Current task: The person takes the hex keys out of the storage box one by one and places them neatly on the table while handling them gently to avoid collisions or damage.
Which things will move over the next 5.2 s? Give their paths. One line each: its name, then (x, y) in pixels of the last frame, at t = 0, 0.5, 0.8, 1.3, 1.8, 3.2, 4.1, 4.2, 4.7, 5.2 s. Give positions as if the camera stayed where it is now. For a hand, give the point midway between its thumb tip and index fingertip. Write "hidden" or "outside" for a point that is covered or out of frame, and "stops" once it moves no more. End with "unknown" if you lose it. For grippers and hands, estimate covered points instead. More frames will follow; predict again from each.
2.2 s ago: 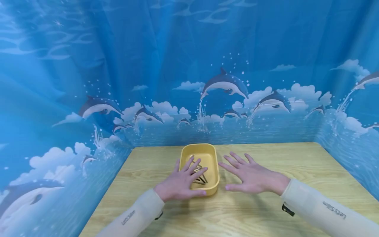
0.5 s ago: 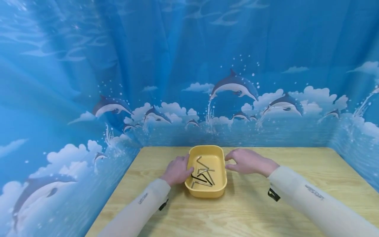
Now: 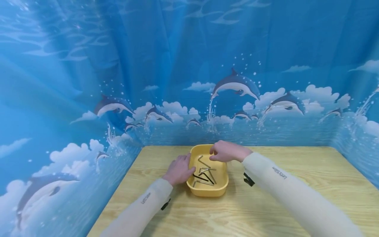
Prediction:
silver hex key: (203, 162) (203, 162) (203, 162) hidden hidden (231, 154) (235, 168) stops
right hand: (209, 158) (202, 160) (201, 160) (201, 163) (202, 163) (233, 162) (237, 170) (237, 170) (234, 170) (234, 170)

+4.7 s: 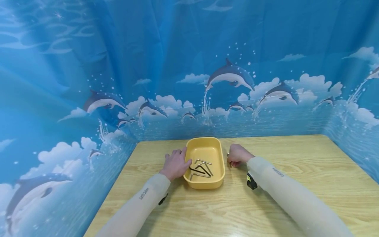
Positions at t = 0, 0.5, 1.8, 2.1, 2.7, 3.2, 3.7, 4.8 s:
silver hex key: (204, 162) (204, 162) (204, 162) (204, 162) (201, 161) (198, 160) (203, 160) (222, 153)
right hand: (231, 162) (230, 163) (204, 150) (201, 152) (201, 159) (199, 158) (199, 155) (213, 149)

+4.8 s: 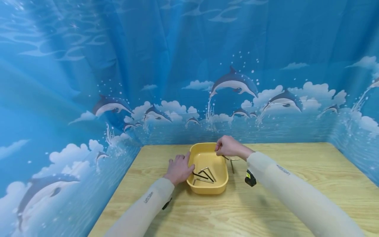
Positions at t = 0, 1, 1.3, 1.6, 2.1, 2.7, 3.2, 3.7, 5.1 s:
silver hex key: (226, 157) (238, 157) (240, 160) (242, 162) (241, 163) (242, 165) (241, 165) (241, 165) hidden
right hand: (216, 154) (236, 158) (240, 161) (242, 164) (246, 167) (244, 168) (243, 168) (243, 167) (209, 159)

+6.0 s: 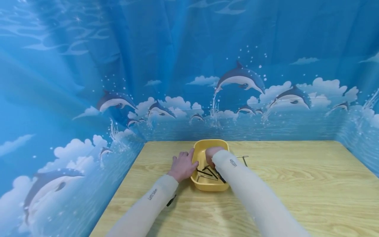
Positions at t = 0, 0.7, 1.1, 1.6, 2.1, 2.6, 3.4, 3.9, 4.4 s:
silver hex key: hidden hidden hidden (218, 166) (216, 161) (233, 155) (264, 171) (262, 171) (259, 166)
right hand: (214, 165) (211, 162) (209, 160) (212, 161) (212, 156) (230, 149) (261, 163) (258, 166) (264, 172)

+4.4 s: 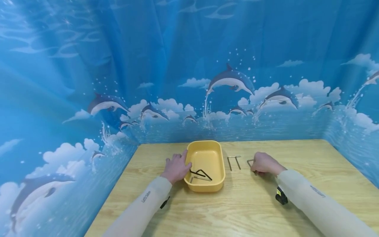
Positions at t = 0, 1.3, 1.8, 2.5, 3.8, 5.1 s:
silver hex key: (250, 165) (244, 162) stops
black hex key: (205, 174) (205, 174) (205, 174) (205, 174) (205, 174) (205, 165)
right hand: (255, 172) (246, 167) (243, 162) (217, 153) (202, 171) (201, 163)

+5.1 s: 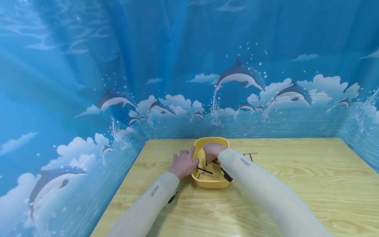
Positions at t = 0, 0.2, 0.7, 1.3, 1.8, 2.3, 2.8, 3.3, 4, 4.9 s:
black hex key: (213, 162) (213, 161) (220, 155) (246, 154) (261, 159) (264, 163) (265, 164) (263, 161) (261, 160) hidden
right hand: (209, 160) (208, 159) (216, 154) (240, 153) (257, 158) (262, 162) (265, 165) (264, 163) (262, 161) (226, 154)

